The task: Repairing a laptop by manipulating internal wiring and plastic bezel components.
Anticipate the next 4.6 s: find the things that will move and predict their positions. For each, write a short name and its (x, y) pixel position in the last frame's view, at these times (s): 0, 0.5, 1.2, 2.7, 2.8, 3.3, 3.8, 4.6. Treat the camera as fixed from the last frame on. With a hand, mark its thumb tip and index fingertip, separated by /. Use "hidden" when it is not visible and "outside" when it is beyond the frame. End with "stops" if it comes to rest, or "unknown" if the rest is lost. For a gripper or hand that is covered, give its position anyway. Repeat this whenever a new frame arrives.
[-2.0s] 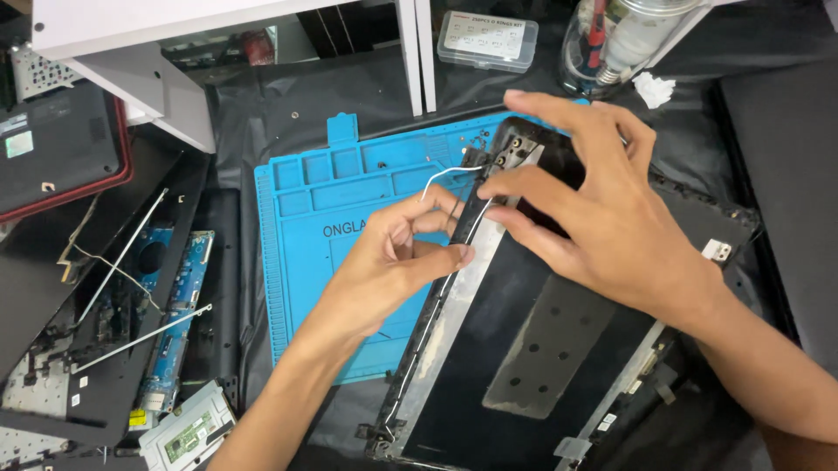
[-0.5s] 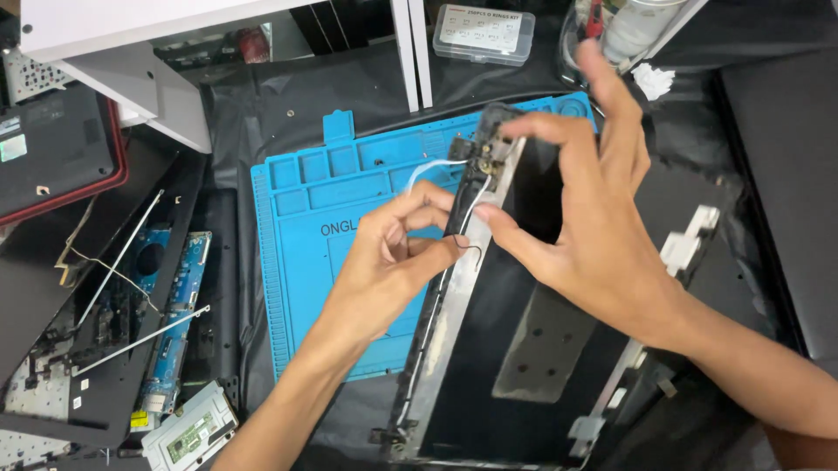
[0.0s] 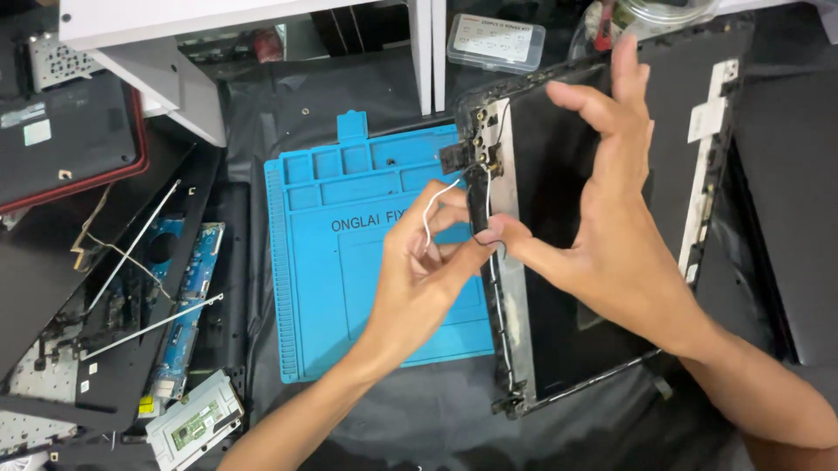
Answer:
black laptop screen back cover: (596, 222) (607, 210) (630, 208) (601, 219) (605, 229) (619, 271) (609, 274) (621, 283)
white antenna wire: (428, 209) (424, 215) (432, 241) (416, 194) (421, 196) (443, 205) (443, 208) (448, 195)
thin black antenna wire: (498, 243) (494, 240) (530, 153) (451, 192) (457, 194) (541, 130) (520, 205) hidden
left hand: (496, 235)/(481, 217) (490, 235)/(478, 200) (494, 254)/(494, 217) (480, 223)/(474, 189) (488, 227)/(484, 196) (504, 244)/(503, 214) (500, 242)/(494, 208) (508, 251)/(502, 226)
right hand: (486, 239)/(557, 92) (493, 225)/(573, 97) (507, 214)/(598, 133) (628, 132)/(652, 48) (622, 118)/(655, 51) (624, 113)/(631, 112) (635, 218)/(624, 222) (551, 175)/(557, 105)

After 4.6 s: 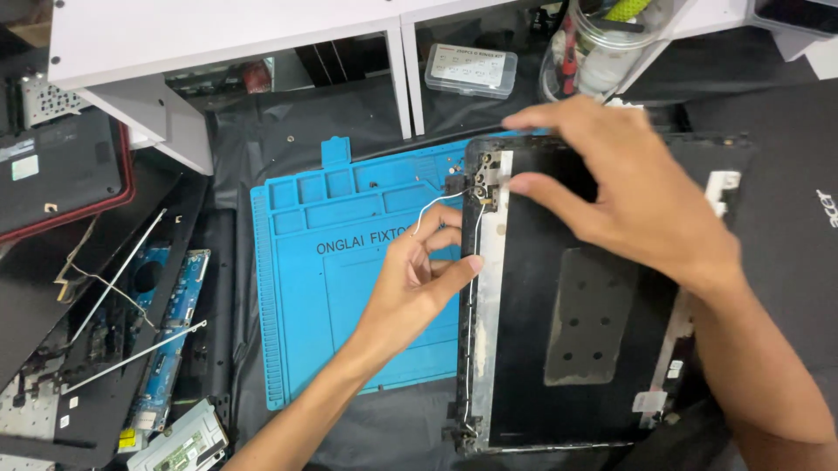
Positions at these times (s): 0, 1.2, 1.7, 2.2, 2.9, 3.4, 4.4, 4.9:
black laptop screen back cover: (587, 290) (564, 309) stops
white antenna wire: (423, 211) (408, 236) (416, 249) (414, 246) (445, 241) stops
left hand: (482, 263)/(476, 239) (438, 237)/(432, 220) (437, 250)/(428, 236) (433, 253)/(430, 241) (433, 251)/(441, 229) (415, 256)/(434, 223) (435, 245)/(449, 219) (438, 239)/(430, 220)
right hand: (515, 190)/(516, 125) (466, 256)/(472, 161) (472, 251)/(469, 166) (462, 253)/(477, 159) (461, 253)/(459, 166) (462, 250)/(460, 166) (465, 241)/(466, 166) (470, 263)/(460, 220)

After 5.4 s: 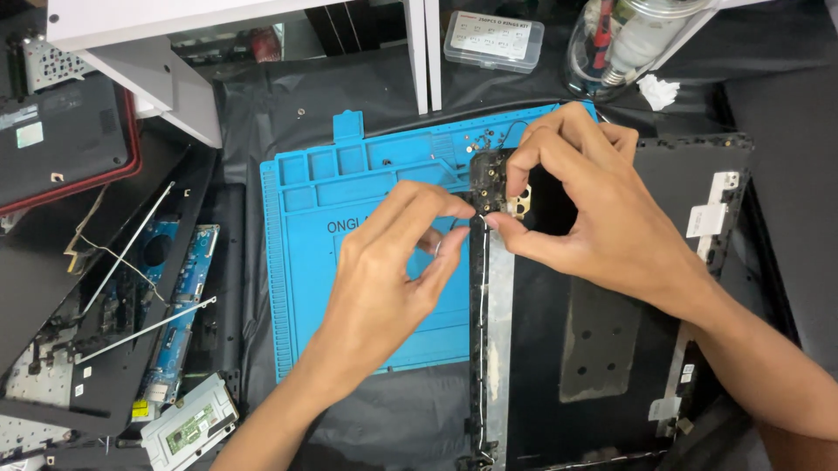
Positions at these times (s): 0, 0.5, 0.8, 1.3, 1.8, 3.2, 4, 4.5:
white antenna wire: (479, 220) (446, 282) (443, 272) (438, 271) (457, 271) (467, 266) (459, 271) (469, 269)
left hand: (466, 237)/(464, 210) (468, 240)/(458, 179) (466, 231)/(472, 184) (469, 223)/(472, 185) (462, 224)/(477, 192) (458, 219)/(463, 188) (471, 232)/(468, 211) (478, 235)/(470, 210)
right hand: (496, 232)/(520, 189) (492, 237)/(486, 154) (492, 229)/(488, 159) (492, 227)/(493, 163) (499, 228)/(492, 165) (509, 226)/(508, 163) (504, 222)/(506, 166) (500, 215)/(507, 161)

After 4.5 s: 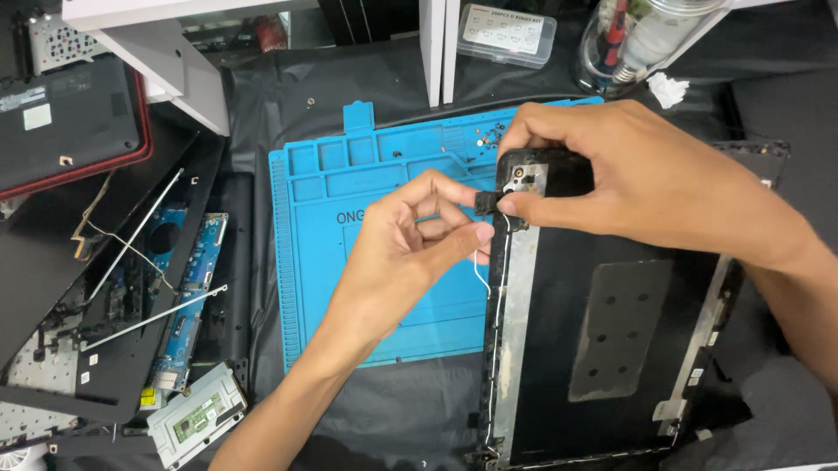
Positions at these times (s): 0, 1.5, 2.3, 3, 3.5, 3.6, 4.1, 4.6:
black laptop screen back cover: (613, 304) (605, 278) (608, 267) (533, 266) (538, 267) (535, 246) (440, 359) (424, 383)
white antenna wire: (477, 267) (514, 465) (580, 411) (528, 427) (445, 420) (409, 396) (329, 398) (247, 401)
left hand: (486, 233)/(478, 208) (320, 326)/(324, 289) (368, 374)/(376, 365) (407, 269)/(416, 235) (427, 214)/(422, 178) (431, 153)/(398, 126) (461, 189)/(446, 154) (436, 232)/(426, 221)
right hand: (510, 213)/(517, 159) (698, 164)/(689, 161) (648, 155)/(651, 125) (555, 159)/(560, 108) (516, 203)/(503, 155) (527, 158)/(518, 113) (501, 268)/(483, 228) (496, 264)/(466, 208)

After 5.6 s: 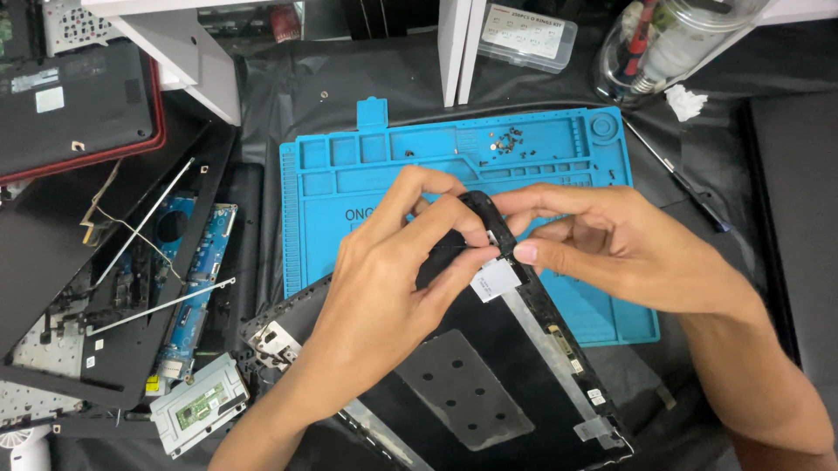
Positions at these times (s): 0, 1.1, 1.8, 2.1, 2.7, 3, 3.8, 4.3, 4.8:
left hand: (491, 253)/(470, 235) (491, 234)/(484, 210) (469, 299)/(461, 276) (471, 297)/(463, 274) (489, 253)/(485, 237) (501, 239)/(498, 222) (486, 255)/(475, 232) (490, 240)/(481, 224) (496, 251)/(486, 237)
right hand: (527, 254)/(489, 212) (525, 276)/(496, 221) (533, 279)/(483, 217) (532, 280)/(484, 217) (532, 276)/(485, 214) (532, 278)/(486, 219) (520, 270)/(485, 206) (522, 264)/(492, 215) (530, 271)/(502, 222)

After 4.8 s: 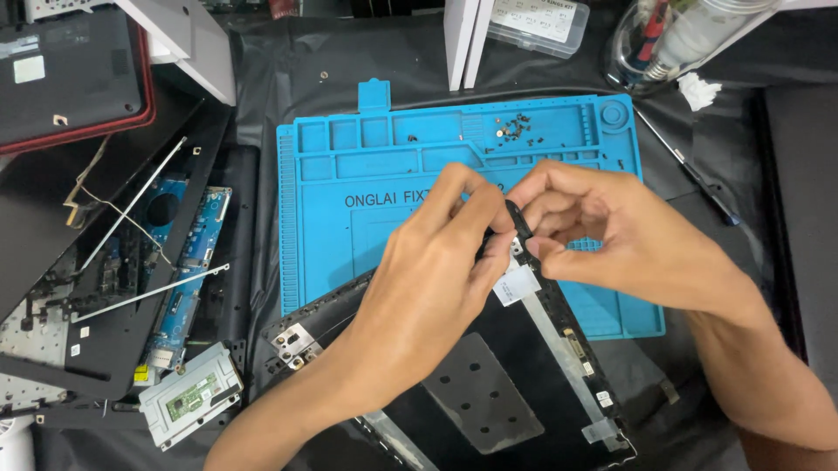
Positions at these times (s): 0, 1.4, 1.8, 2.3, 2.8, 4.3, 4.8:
black laptop screen back cover: (458, 366) (461, 367) (465, 368) (467, 359) (468, 352) (476, 357) (476, 360)
left hand: (507, 243)/(498, 228) (501, 232)/(480, 214) (507, 238)/(491, 219) (496, 246)/(475, 217) (494, 248)/(472, 235) (499, 250)/(475, 239) (498, 254)/(476, 240)
right hand: (539, 265)/(512, 214) (531, 244)/(518, 229) (536, 232)/(527, 233) (545, 213)/(547, 216) (551, 202)/(552, 200) (528, 217)/(545, 214) (530, 219)/(551, 217)

